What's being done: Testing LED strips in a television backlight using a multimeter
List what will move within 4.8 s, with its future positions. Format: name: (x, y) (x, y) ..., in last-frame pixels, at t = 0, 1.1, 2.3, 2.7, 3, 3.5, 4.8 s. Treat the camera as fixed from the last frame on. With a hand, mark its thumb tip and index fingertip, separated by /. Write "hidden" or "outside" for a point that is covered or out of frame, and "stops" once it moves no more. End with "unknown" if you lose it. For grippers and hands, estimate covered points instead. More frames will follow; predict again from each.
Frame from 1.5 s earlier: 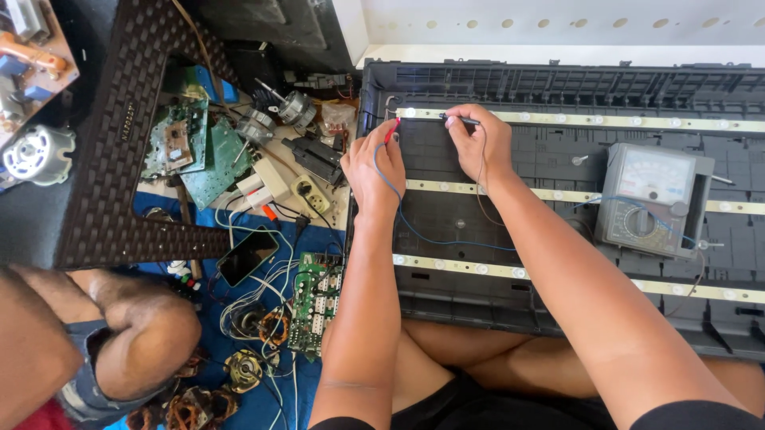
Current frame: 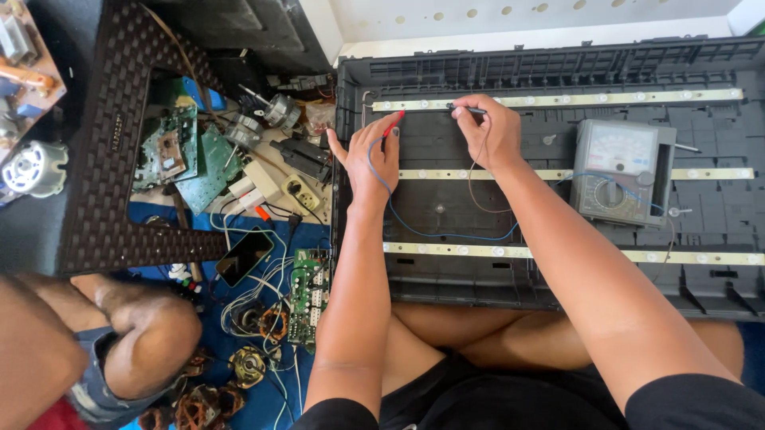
red test probe: (392, 124) (398, 114) (398, 118) (425, 120) (427, 113) (434, 113) (434, 114)
black test probe: (469, 110) (469, 104) (523, 95) (519, 107) (515, 105) stops
left hand: (396, 131)/(397, 117) (398, 127)/(401, 113) (401, 129)/(402, 113) (431, 131)/(431, 114) (427, 118)/(429, 109) (434, 119)/(438, 110) (433, 120)/(437, 112)
right hand: (460, 112)/(455, 106) (456, 111)/(453, 105) (509, 95)/(510, 89) (506, 106)/(506, 99) (499, 106)/(500, 98) (499, 108)/(498, 102) (498, 110)/(497, 106)

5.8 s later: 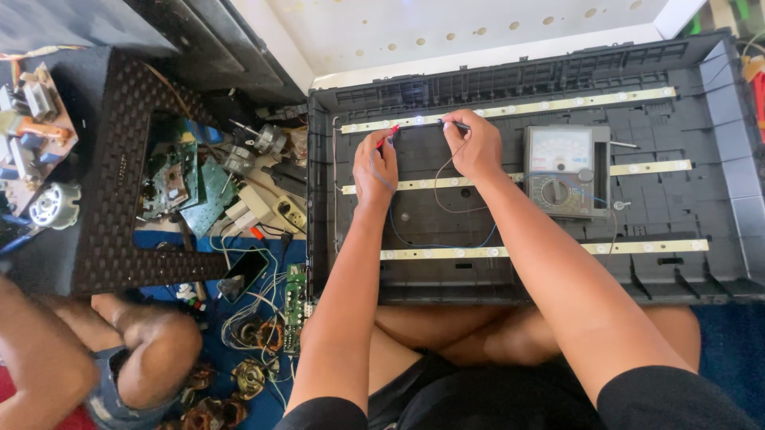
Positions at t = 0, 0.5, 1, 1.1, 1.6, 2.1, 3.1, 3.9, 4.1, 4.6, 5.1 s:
red test probe: (386, 136) (413, 132) (422, 132) (423, 133) (424, 130) (424, 130) (425, 130) (459, 128) stops
black test probe: (458, 124) (468, 120) (468, 121) (468, 120) (501, 103) (491, 121) (494, 119) (552, 113) (541, 117) (536, 118) (532, 119)
left hand: (387, 142)/(390, 134) (414, 141)/(417, 130) (423, 134)/(426, 126) (422, 135)/(426, 127) (419, 136)/(426, 129) (420, 138)/(425, 131) (419, 138)/(426, 129) (459, 137)/(461, 122) stops
right hand: (447, 130)/(445, 125) (455, 121)/(453, 117) (457, 118)/(454, 115) (457, 119)/(454, 116) (497, 103)/(491, 96) (477, 120)/(475, 115) (482, 118)/(478, 113) (539, 115)/(536, 108) (530, 121)/(525, 112) (532, 125)/(528, 117) (528, 126)/(522, 120)

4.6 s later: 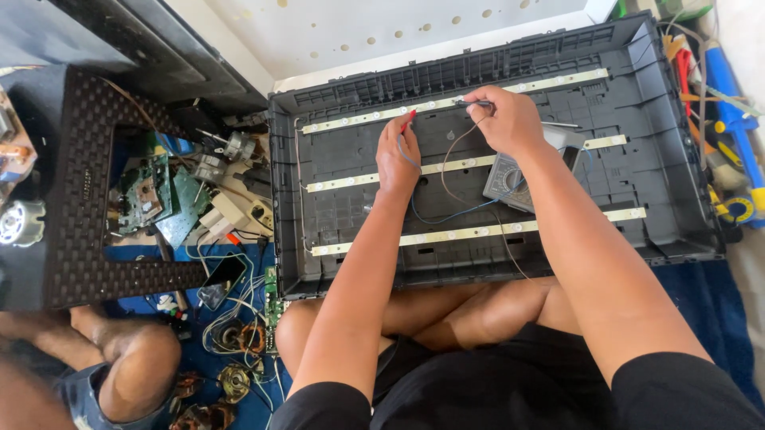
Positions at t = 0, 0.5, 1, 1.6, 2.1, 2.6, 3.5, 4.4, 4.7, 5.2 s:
red test probe: (408, 121) (409, 120) (409, 120) (440, 113) (435, 114) (436, 115) (436, 114) (436, 112) (433, 108) (467, 106)
black test probe: (477, 103) (473, 104) (473, 104) (525, 82) (504, 97) (504, 97) (503, 98) (572, 74) (568, 77) (551, 82)
left hand: (408, 125)/(410, 115) (409, 124)/(411, 116) (409, 126)/(411, 116) (437, 121)/(444, 105) (435, 125)/(439, 108) (435, 125)/(439, 108) (435, 123)/(438, 112) (434, 122)/(439, 107) (435, 118)/(439, 107) (468, 112)/(471, 101)
right hand: (473, 110)/(470, 103) (470, 111)/(465, 105) (470, 112)/(464, 108) (514, 84)/(512, 76) (499, 101)/(495, 91) (499, 99)/(495, 92) (498, 103)/(493, 98) (565, 80)/(558, 67) (546, 87)/(550, 75) (540, 87)/(535, 82)

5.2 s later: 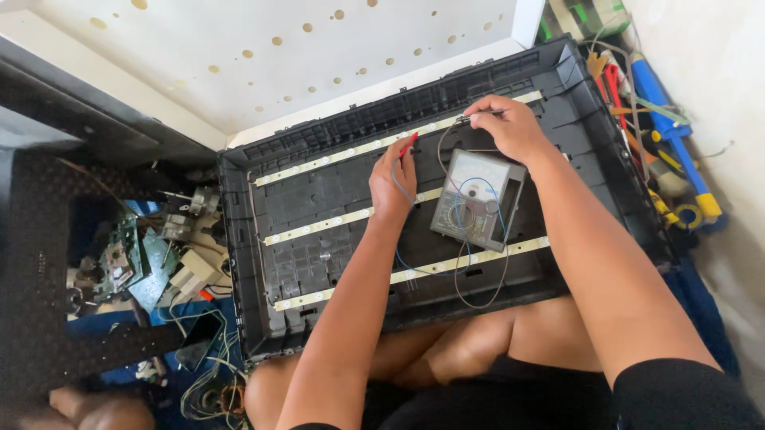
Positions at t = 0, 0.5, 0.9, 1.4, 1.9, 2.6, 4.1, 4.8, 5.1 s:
red test probe: (408, 145) (406, 143) (406, 145) (407, 144) (409, 143) (416, 141) (436, 135) (461, 121) (458, 122)
black test probe: (483, 113) (477, 115) (477, 116) (476, 117) (479, 116) (523, 105) (515, 109) (549, 98) (548, 100)
left hand: (409, 150)/(410, 139) (405, 149)/(408, 139) (404, 151)/(407, 141) (405, 153)/(409, 141) (406, 152)/(409, 141) (415, 148)/(418, 136) (431, 143)/(439, 133) (460, 126)/(468, 117) (457, 127)/(462, 116)
right hand: (472, 119)/(468, 114) (467, 123)/(462, 115) (468, 123)/(462, 117) (467, 124)/(463, 118) (469, 123)/(463, 118) (515, 107)/(507, 103) (508, 110)/(498, 109) (544, 93)/(534, 94) (546, 95)/(535, 97)

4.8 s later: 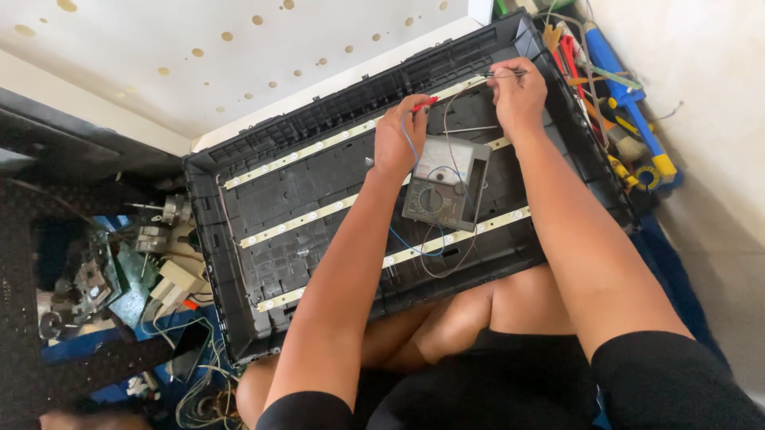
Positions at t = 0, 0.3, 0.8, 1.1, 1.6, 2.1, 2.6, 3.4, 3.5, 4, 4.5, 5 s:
red test probe: (423, 105) (421, 105) (421, 106) (427, 104) (428, 104) (429, 102) (428, 102) (429, 97) (438, 88) (464, 83) stops
black test probe: (507, 74) (506, 76) (505, 78) (506, 78) (506, 78) (516, 77) (522, 78) stops
left hand: (423, 110)/(429, 100) (420, 111)/(424, 99) (418, 110)/(423, 100) (425, 108)/(432, 100) (426, 108)/(431, 98) (425, 106)/(432, 98) (424, 107)/(432, 98) (425, 101)/(435, 96) (435, 91)/(442, 85) (461, 85)/(470, 83) stops
right hand: (502, 70)/(492, 71) (503, 71)/(494, 74) (503, 76)/(493, 77) (503, 77)/(493, 78) (504, 77)/(493, 78) (513, 72)/(507, 72) (522, 73)/(517, 68) stops

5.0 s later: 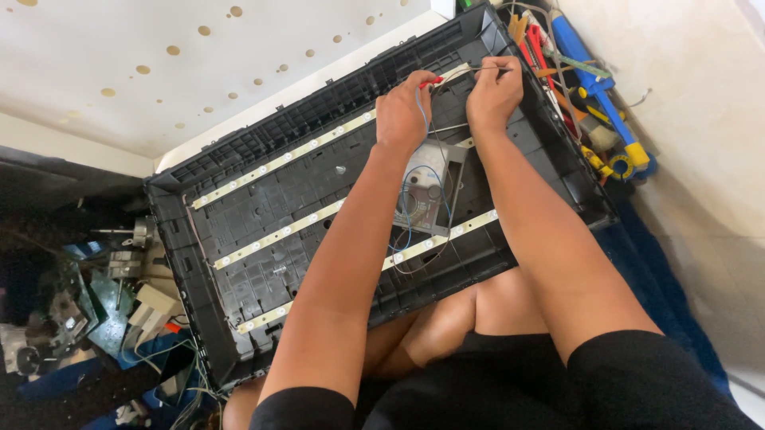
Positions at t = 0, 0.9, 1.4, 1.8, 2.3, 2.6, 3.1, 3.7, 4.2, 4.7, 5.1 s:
gray analog multimeter: (426, 189) (426, 189) (426, 189) (426, 189) (426, 189) (426, 189) (422, 186) (420, 191) (499, 182) outside (627, 319)
red test probe: (433, 81) (432, 83) (432, 82) (420, 67) (379, 295) (323, 368) (320, 412) (320, 412) outside outside hidden
black test probe: (493, 69) (492, 68) (493, 68) (510, 67) (401, 304) (355, 397) outside outside outside hidden hidden
left hand: (426, 85)/(436, 81) (427, 87)/(435, 81) (428, 88)/(436, 81) (416, 75)/(423, 61) (388, 318)/(394, 296) (329, 387)/(342, 379) outside/(335, 426) (326, 429)/(336, 425) outside outside outside/(473, 412)
right hand: (494, 69)/(485, 66) (494, 73)/(485, 67) (494, 71)/(485, 65) (501, 56)/(504, 53) (408, 321)/(402, 313) (422, 275)/(419, 262) (440, 214)/(458, 191) (445, 210)/(452, 221) (551, 229)/(536, 216) outside (670, 342)/(670, 328)

